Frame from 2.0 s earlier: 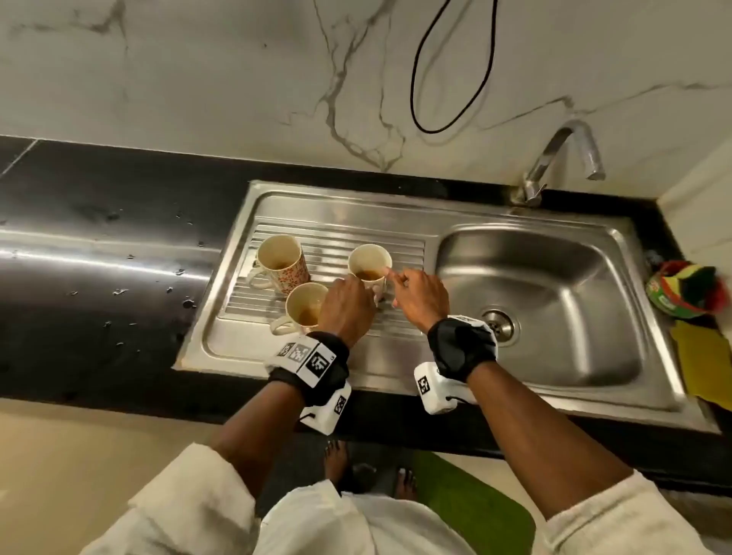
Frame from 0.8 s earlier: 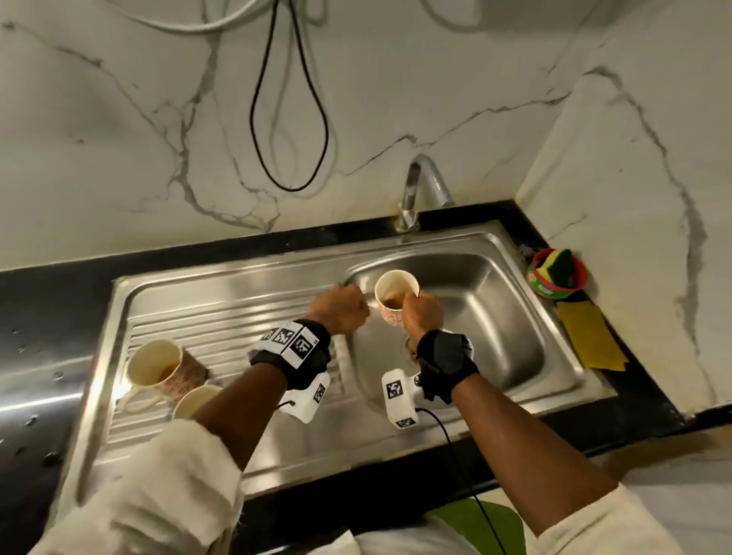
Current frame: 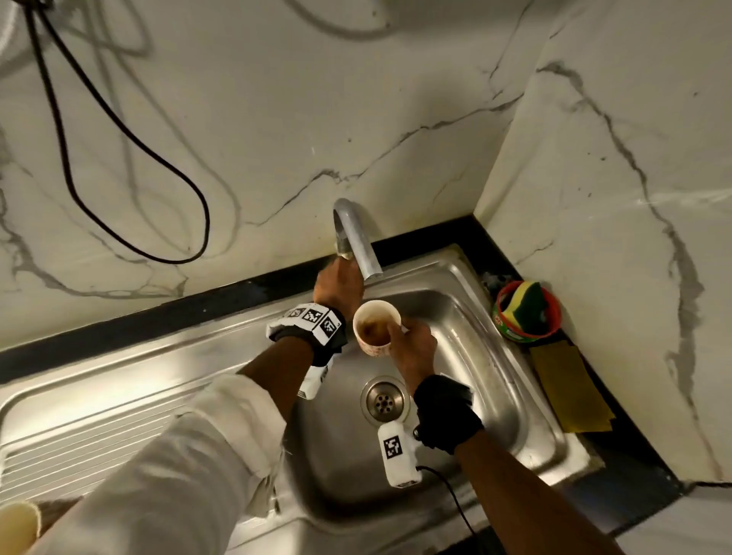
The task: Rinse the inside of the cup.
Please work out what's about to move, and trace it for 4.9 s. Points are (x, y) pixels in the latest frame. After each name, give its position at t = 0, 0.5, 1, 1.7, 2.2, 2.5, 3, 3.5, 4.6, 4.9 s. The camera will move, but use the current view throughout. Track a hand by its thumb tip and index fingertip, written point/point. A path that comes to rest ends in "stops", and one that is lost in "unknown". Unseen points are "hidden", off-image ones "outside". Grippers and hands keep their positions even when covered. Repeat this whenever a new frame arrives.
cream mug with red flowers: (376, 327) (366, 323) (373, 333) (375, 342) (383, 364) (411, 361) (375, 349) (366, 326) (369, 333) (367, 361)
left hand: (357, 277)/(352, 273) (342, 268)/(342, 278) (338, 324)/(331, 322) (328, 328)/(311, 309) (359, 348)/(345, 362) (363, 373)/(352, 378) (343, 351)/(326, 348) (337, 319)/(331, 298) (348, 289)/(354, 276) (344, 310)/(349, 267)
right hand: (392, 320)/(394, 325) (380, 313)/(373, 327) (386, 322)/(382, 329) (389, 324)/(385, 322) (382, 368)/(382, 357) (382, 391)/(384, 386) (385, 343)/(384, 344) (383, 321)/(379, 325) (391, 336)/(379, 335) (371, 352)/(366, 349)

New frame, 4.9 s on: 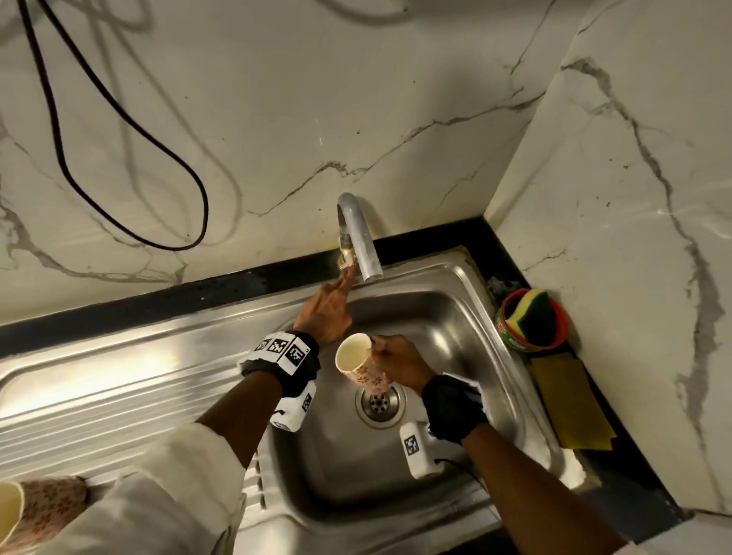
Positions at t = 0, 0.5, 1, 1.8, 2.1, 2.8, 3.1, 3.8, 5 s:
cream mug with red flowers: (363, 363) (408, 363) (394, 419) (425, 424) stops
cream mug with red flowers: outside outside outside outside outside outside outside (120, 526) (372, 334)
left hand: (343, 309)/(351, 264) (360, 407)/(342, 397) (369, 438)/(352, 436) (401, 444)/(382, 447) (393, 449)/(380, 433) (16, 503)/(46, 514) (36, 539)/(48, 528) (72, 503)/(67, 486) (362, 266)/(356, 262)
right hand: (368, 353)/(363, 350) (383, 400)/(379, 383) (389, 406)/(404, 394) (438, 414)/(448, 405) (384, 420)/(396, 417) (43, 491)/(74, 521) outside/(87, 554) (96, 514)/(148, 508) (390, 323)/(389, 342)

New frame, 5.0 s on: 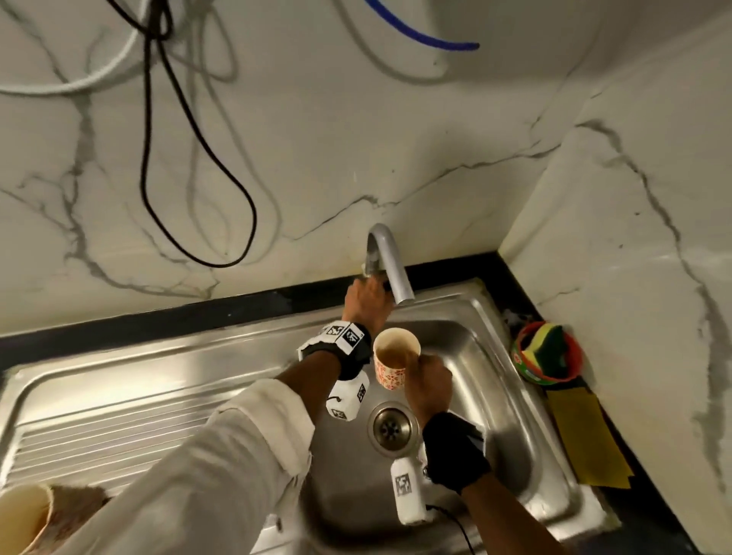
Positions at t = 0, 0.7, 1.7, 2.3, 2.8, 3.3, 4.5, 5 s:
cream mug with red flowers: (395, 357) (381, 363) (401, 409) (435, 387) (400, 368) (391, 346) (396, 366) (387, 387)
left hand: (388, 291)/(381, 288) (363, 321)/(363, 315) (368, 358)/(353, 331) (379, 368)/(365, 359) (386, 299)/(381, 277) (365, 290)/(365, 288) (387, 311)/(383, 279) (372, 361)/(365, 362)
right hand: (414, 347)/(410, 366) (397, 351)/(399, 376) (390, 404)/(399, 389) (396, 406)/(394, 395) (406, 356)/(413, 373) (408, 339)/(408, 361) (414, 362)/(407, 355) (405, 384)/(395, 378)

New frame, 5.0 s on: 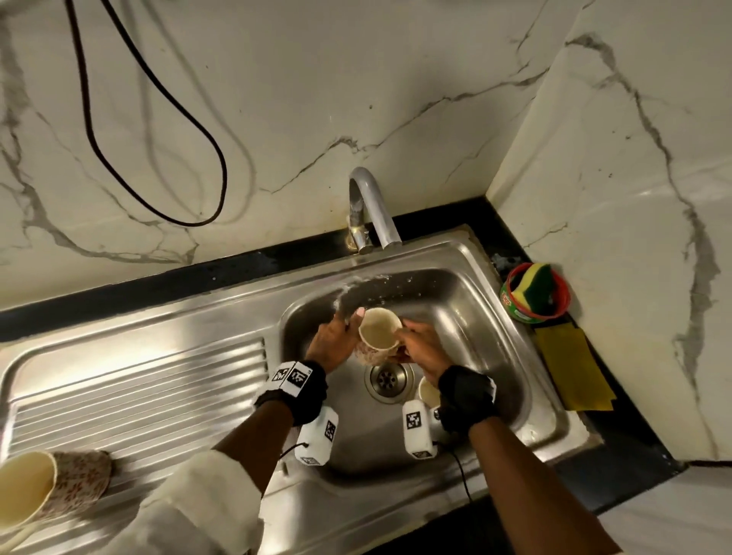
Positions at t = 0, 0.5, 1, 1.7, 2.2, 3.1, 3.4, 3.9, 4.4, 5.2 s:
cream mug with red flowers: (379, 335) (366, 379) (391, 399) (396, 417) stops
cream mug with red flowers: (51, 485) (51, 485) (51, 485) (51, 485) (51, 485) (68, 461) (160, 408) (383, 320) (385, 306) (386, 302)
left hand: (362, 312)/(356, 314) (384, 374)/(358, 382) (391, 385)/(367, 389) (379, 423)/(369, 429) (218, 381)/(233, 390) (6, 500)/(2, 512) (105, 433)/(99, 437) (354, 307)/(340, 311) (368, 242)/(363, 239) (363, 257)/(364, 245)
right hand: (397, 332)/(387, 327) (393, 360)/(387, 376) (382, 393)/(388, 401) (400, 421)/(409, 397) (230, 359)/(242, 383) (29, 481)/(87, 483) (132, 425)/(168, 420) (399, 323)/(395, 331) (401, 294)/(393, 301) (405, 286)/(398, 299)

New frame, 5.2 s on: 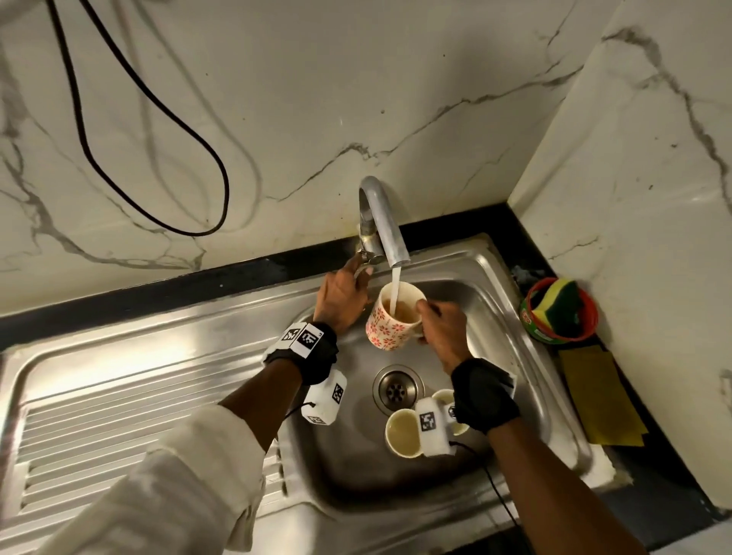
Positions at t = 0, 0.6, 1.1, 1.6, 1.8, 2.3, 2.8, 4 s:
cream mug with red flowers: (395, 316) (401, 324) (429, 348) (399, 333) (397, 320) (384, 335) (389, 330) (380, 362)
left hand: (371, 269)/(373, 257) (374, 276)/(372, 254) (384, 295)/(369, 263) (378, 253)/(377, 246) (363, 254)/(370, 257) (370, 263)/(369, 250) (376, 277)/(378, 261) (404, 364)/(365, 350)
right hand: (415, 302)/(407, 315) (413, 313)/(413, 325) (396, 365)/(393, 360) (406, 313)/(409, 324) (417, 310)/(414, 321) (404, 318)/(398, 325) (410, 321)/(404, 323) (403, 341)/(381, 360)

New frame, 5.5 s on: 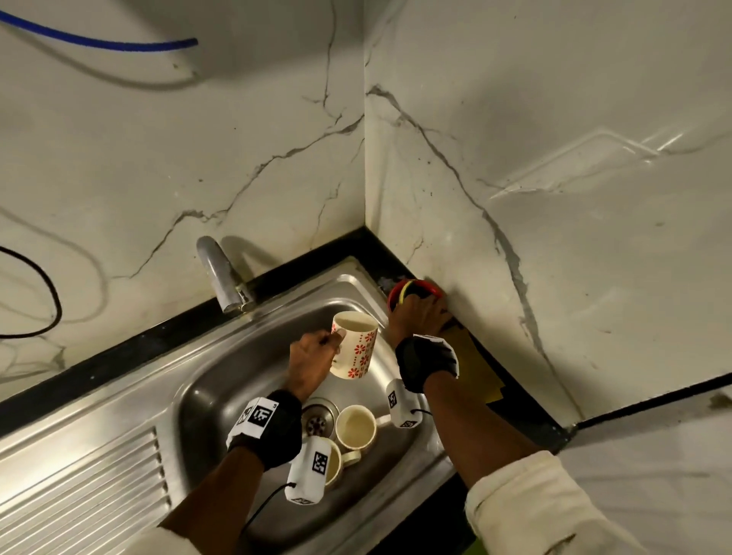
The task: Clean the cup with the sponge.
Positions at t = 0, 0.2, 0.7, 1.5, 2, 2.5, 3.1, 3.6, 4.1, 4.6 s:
cream mug with red flowers: (352, 344) (347, 345) (330, 343) (236, 364) (217, 384) (219, 368) (229, 365) (219, 370) (235, 367) (228, 369)
yellow and green sponge: (412, 294) (411, 300) (401, 284) (237, 341) (210, 366) (228, 342) (241, 320) (216, 344) (252, 326) (241, 335)
left hand: (342, 331)/(343, 351) (335, 330)/(337, 350) (324, 320)/(317, 350) (220, 347)/(239, 365) (207, 376)/(226, 376) (197, 360)/(225, 367) (188, 363)/(217, 367) (201, 369)/(222, 370) (203, 369)/(230, 370) (186, 372)/(215, 367)
right hand: (398, 310)/(408, 309) (398, 309)/(406, 303) (410, 282)/(404, 287) (237, 360)/(232, 316) (214, 385)/(205, 349) (227, 385)/(217, 334) (241, 317)/(242, 341) (211, 355)/(220, 346) (248, 323)/(258, 326) (212, 358)/(225, 347)

